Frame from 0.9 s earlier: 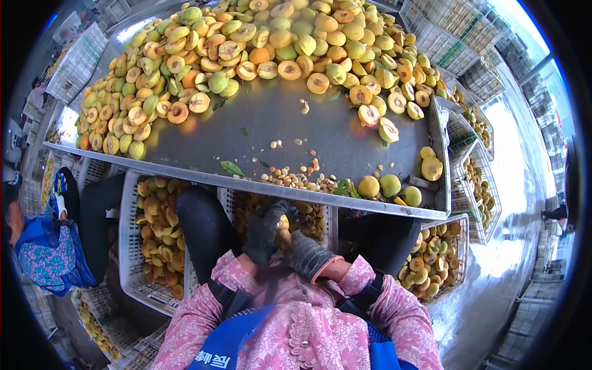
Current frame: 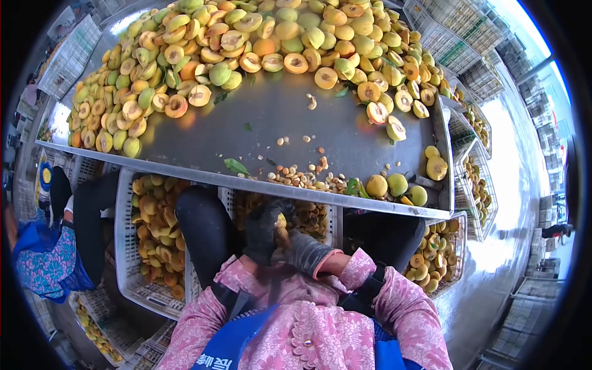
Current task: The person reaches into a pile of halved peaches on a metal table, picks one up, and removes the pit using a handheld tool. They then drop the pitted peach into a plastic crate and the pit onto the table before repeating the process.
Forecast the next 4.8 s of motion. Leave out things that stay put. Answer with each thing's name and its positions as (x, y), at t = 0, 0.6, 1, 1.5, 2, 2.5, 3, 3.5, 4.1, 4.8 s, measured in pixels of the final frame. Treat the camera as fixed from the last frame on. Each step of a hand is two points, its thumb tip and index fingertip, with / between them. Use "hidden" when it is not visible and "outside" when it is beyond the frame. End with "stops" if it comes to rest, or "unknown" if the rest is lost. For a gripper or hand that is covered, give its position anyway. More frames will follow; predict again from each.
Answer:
yellow peach half: (280, 221) (286, 227) (286, 227) (286, 229) (283, 225) (278, 224) (274, 222) (270, 218) (261, 225) hidden
wooden-handled pitting tool: (283, 237) (290, 240) (291, 242) (288, 244) (286, 241) (282, 240) (276, 240) (279, 240) (312, 226) (314, 231)
left hand: (274, 209)/(281, 211) (288, 221)/(293, 214) (285, 214)/(293, 213) (281, 216)/(289, 213) (279, 213)/(286, 212) (274, 213)/(280, 211) (267, 209)/(275, 207) (270, 216)/(276, 205) (263, 223)/(264, 205) (365, 113)/(360, 98)
right hand: (277, 253)/(280, 239) (276, 260)/(282, 253) (283, 265)/(280, 253) (293, 269)/(275, 262) (277, 262)/(279, 258) (277, 265)/(279, 259) (272, 264)/(273, 259) (277, 253)/(274, 252) (308, 243)/(307, 235) (310, 242)/(310, 236)

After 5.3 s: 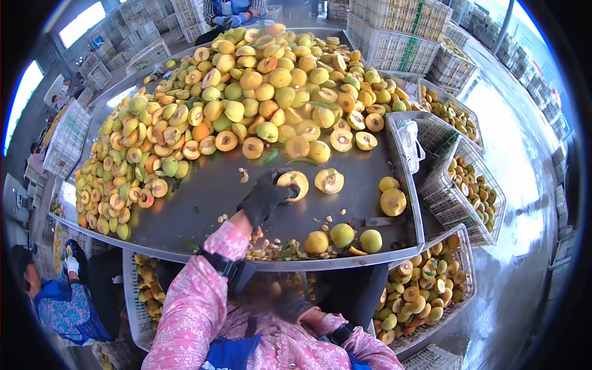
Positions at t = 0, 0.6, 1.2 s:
wooden-handled pitting tool: (277, 288) (259, 291) (253, 302)
red-tinged peach half: (292, 185) (245, 296) (239, 311)
left hand: (295, 188)/(293, 175) (243, 302)/(244, 278) (237, 315)/(234, 300)
right hand: (269, 301)/(271, 287) (250, 314)/(249, 282) (241, 320)/(243, 294)

